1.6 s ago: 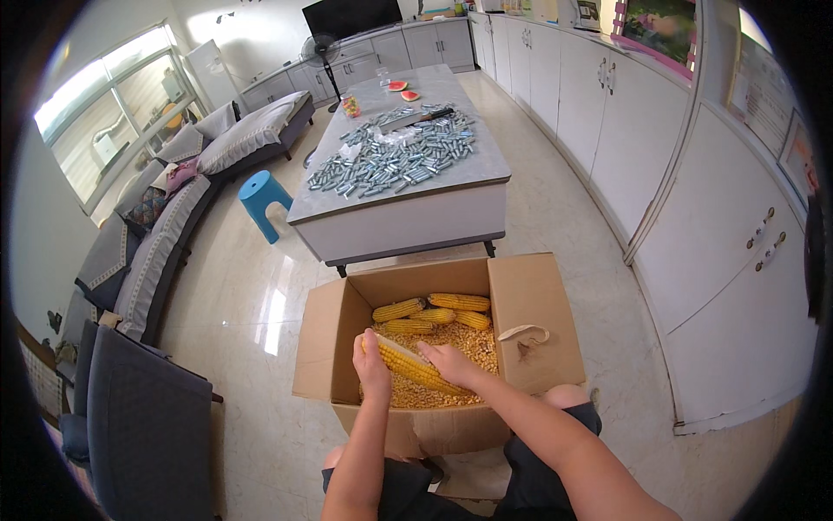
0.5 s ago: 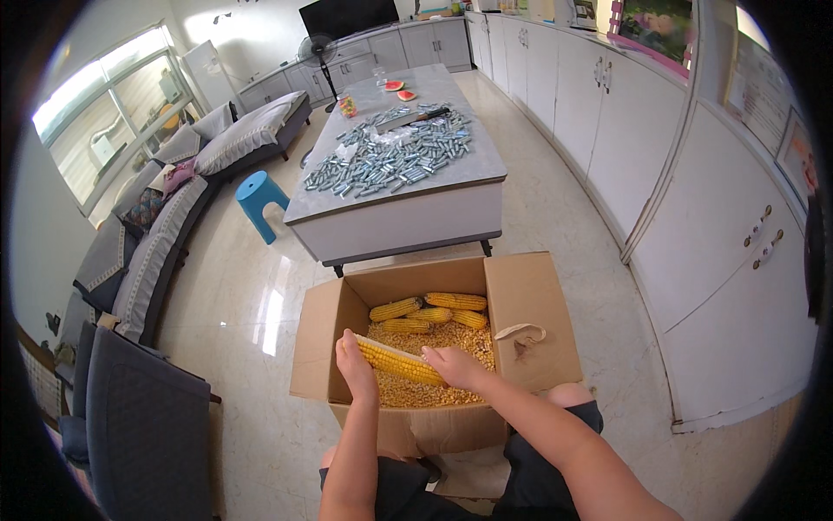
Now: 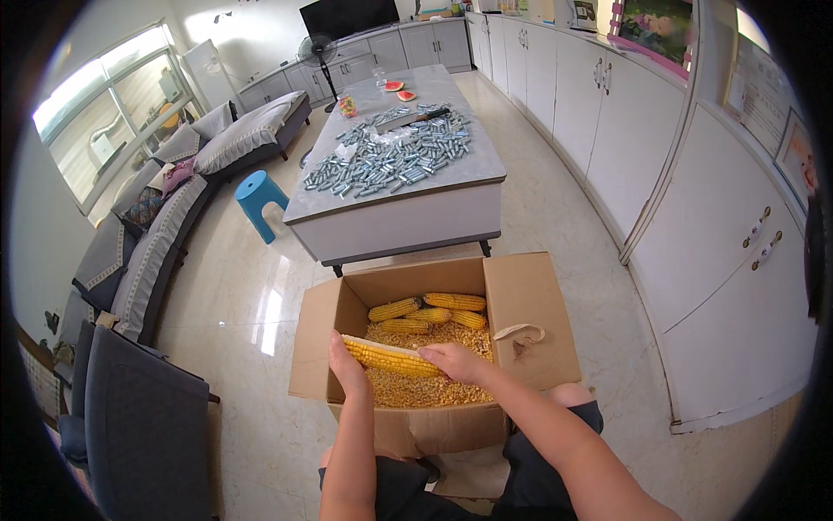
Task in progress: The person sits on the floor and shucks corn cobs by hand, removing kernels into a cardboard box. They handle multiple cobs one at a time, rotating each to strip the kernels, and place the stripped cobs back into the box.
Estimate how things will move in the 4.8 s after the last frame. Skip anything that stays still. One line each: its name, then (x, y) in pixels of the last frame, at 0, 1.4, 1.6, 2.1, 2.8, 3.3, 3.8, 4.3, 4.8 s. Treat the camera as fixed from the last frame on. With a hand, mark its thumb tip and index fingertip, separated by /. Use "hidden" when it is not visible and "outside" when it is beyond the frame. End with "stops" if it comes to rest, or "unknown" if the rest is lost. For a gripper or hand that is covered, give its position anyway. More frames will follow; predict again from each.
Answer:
partly shelled yellow corn cob: (391, 358) (387, 355) (392, 356) (398, 350) (404, 357) (416, 360) stops
left hand: (332, 336)/(344, 329) (324, 340)/(340, 334) (327, 339)/(340, 336) (340, 335)/(351, 323) (367, 334)/(370, 336) (382, 330)/(387, 336) (371, 328)/(377, 328) (364, 328)/(380, 329) (369, 330)/(386, 332)
right hand: (421, 349)/(422, 360) (434, 334)/(423, 354) (434, 337)/(427, 350) (432, 342)/(429, 339) (430, 369)/(442, 362) (436, 375)/(452, 369) (433, 367)/(444, 363) (429, 378)/(440, 371) (429, 381)/(443, 370)

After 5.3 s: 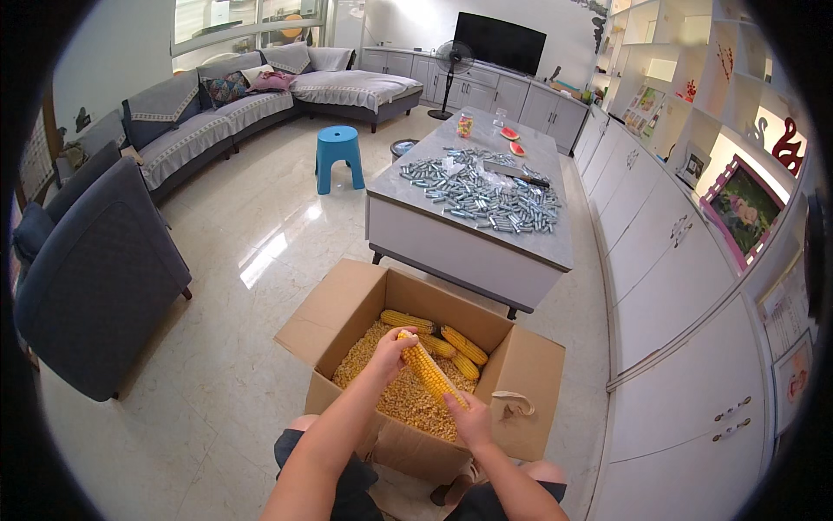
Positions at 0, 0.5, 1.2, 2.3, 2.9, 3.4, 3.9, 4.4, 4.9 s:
partly shelled yellow corn cob: (431, 373) (424, 374) (425, 387) (419, 391) (416, 380) (409, 370) stops
left hand: (414, 336)/(416, 330) (404, 327)/(404, 334) (413, 333)/(416, 345) (421, 337)/(418, 348) (401, 327)/(407, 340) (388, 319)/(397, 332) (388, 318)/(397, 331) (383, 316)/(392, 328) (391, 319)/(399, 330)
right hand: (446, 396)/(453, 397) (440, 394)/(445, 395) (429, 360)/(419, 360) (433, 352)/(415, 372) (426, 362)/(415, 368) (423, 364)/(413, 375) (433, 361)/(420, 370) (425, 367)/(415, 377) (425, 369)/(417, 389)

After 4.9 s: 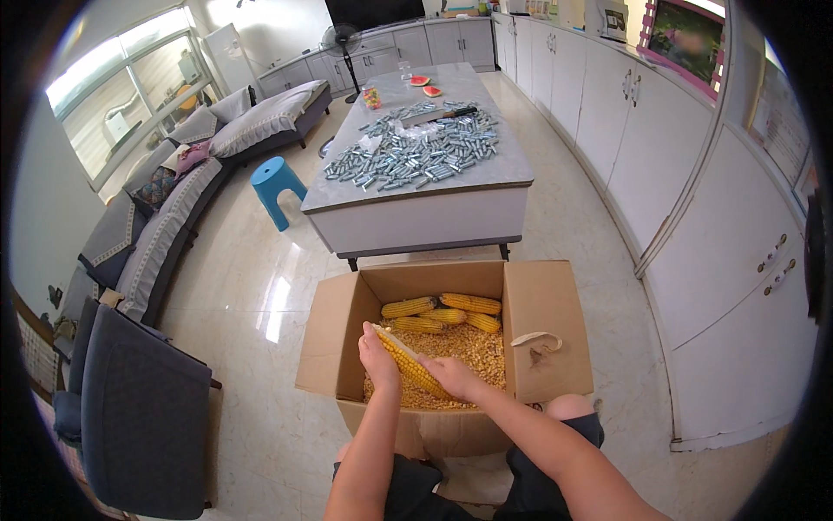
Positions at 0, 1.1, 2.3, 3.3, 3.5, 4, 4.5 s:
left hand: (365, 325)/(382, 331) (342, 332)/(358, 327) (341, 333)/(355, 327) (344, 326)/(360, 319) (349, 322)/(365, 317) (385, 322)/(379, 323) (370, 321)/(374, 318)
right hand: (421, 357)/(430, 377) (433, 352)/(427, 375) (445, 344)/(432, 363) (438, 354)/(433, 361) (445, 345)/(437, 352) (440, 356)/(442, 343) (446, 355)/(447, 368)

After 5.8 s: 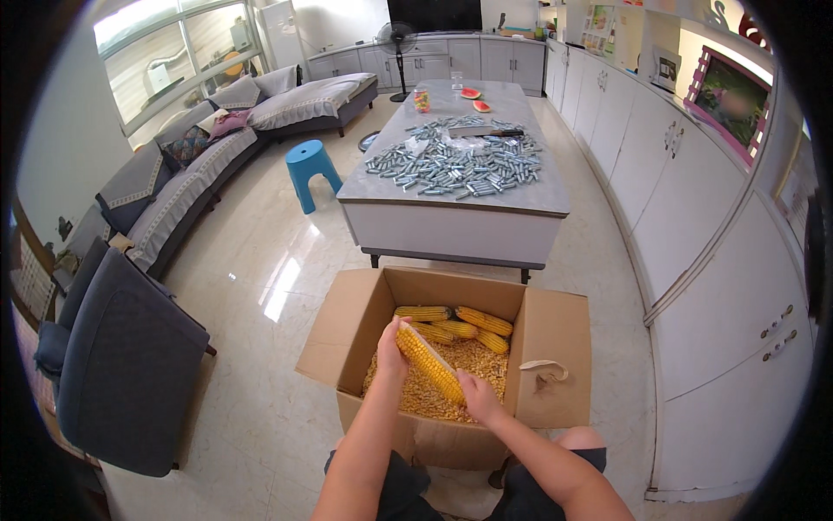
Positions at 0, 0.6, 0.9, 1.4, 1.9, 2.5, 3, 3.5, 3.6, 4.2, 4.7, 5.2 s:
partly shelled yellow corn cob: (431, 362) (435, 362) (432, 365) (433, 363) (435, 361) (435, 364) (447, 378) (448, 376) (447, 376) (437, 368) (443, 369) (428, 362)
left hand: (395, 318)/(409, 321) (417, 327)/(410, 320) (418, 331)/(408, 323) (424, 336)/(410, 323) (432, 342)/(409, 327) (421, 331)/(406, 329) (435, 334)/(432, 334) (439, 332)/(434, 332) (439, 333)/(433, 332) (417, 326)/(416, 327) (424, 328)/(423, 326) (398, 321)/(402, 321)
right hand: (462, 372)/(459, 389) (465, 369)/(461, 383) (463, 373)/(461, 385) (466, 370)/(463, 388) (466, 368)/(462, 387) (454, 366)/(453, 378) (457, 362)/(448, 367) (459, 357)/(447, 362) (461, 356)/(449, 365) (454, 360)/(448, 379) (457, 356)/(449, 374) (448, 365)/(439, 375)

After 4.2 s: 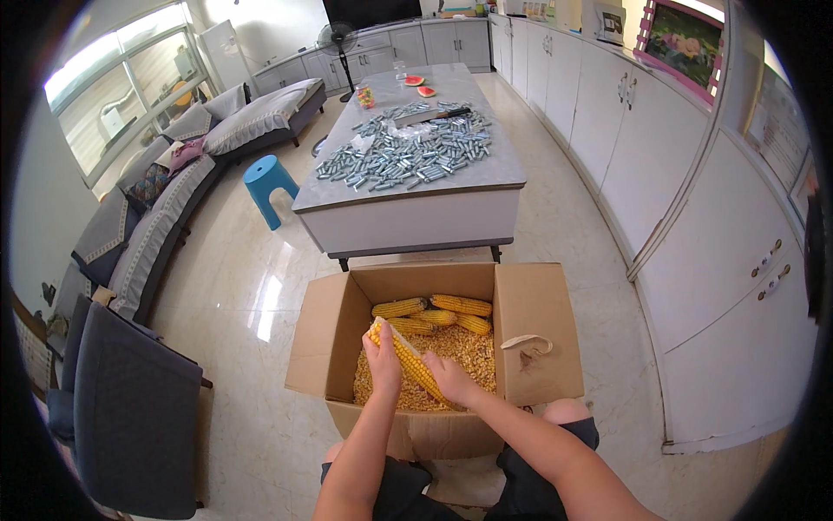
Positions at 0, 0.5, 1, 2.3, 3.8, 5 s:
partly shelled yellow corn cob: (413, 363) (419, 363) (402, 358) stops
left hand: (384, 325)/(385, 325) (392, 325)/(392, 323) (365, 323)/(370, 322) (354, 323)/(359, 322) (347, 325)/(357, 322) (377, 325)/(376, 323)
right hand: (427, 352)/(427, 372) (431, 348)/(428, 367) (422, 358)/(417, 369) (433, 351)/(421, 369) (434, 348)/(423, 348) (422, 372)/(433, 379)

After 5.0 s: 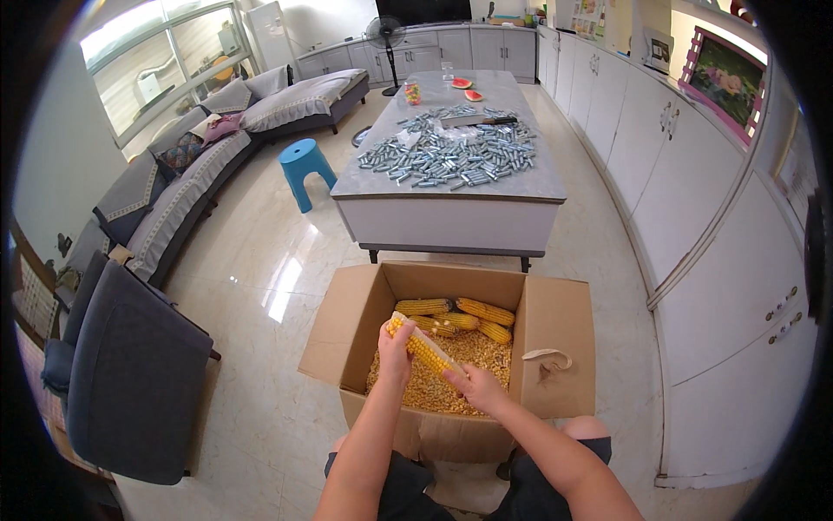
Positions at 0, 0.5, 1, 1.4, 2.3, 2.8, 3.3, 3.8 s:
partly shelled yellow corn cob: (428, 352) (429, 357) (428, 357) (437, 354) (454, 364) (440, 355) (432, 336) (430, 331)
left hand: (407, 320)/(405, 318) (397, 317)/(400, 317) (393, 316)/(401, 319) (406, 320)/(406, 314) (426, 324)/(430, 324) (407, 313)/(415, 316) (403, 302)/(409, 303) (396, 297)/(404, 298)
right hand: (446, 372)/(454, 380) (445, 374)/(454, 385) (447, 374)/(454, 385) (455, 365)/(457, 385) (456, 337)/(457, 353) (445, 336)/(439, 346) (446, 331)/(439, 344) (448, 330)/(440, 344)

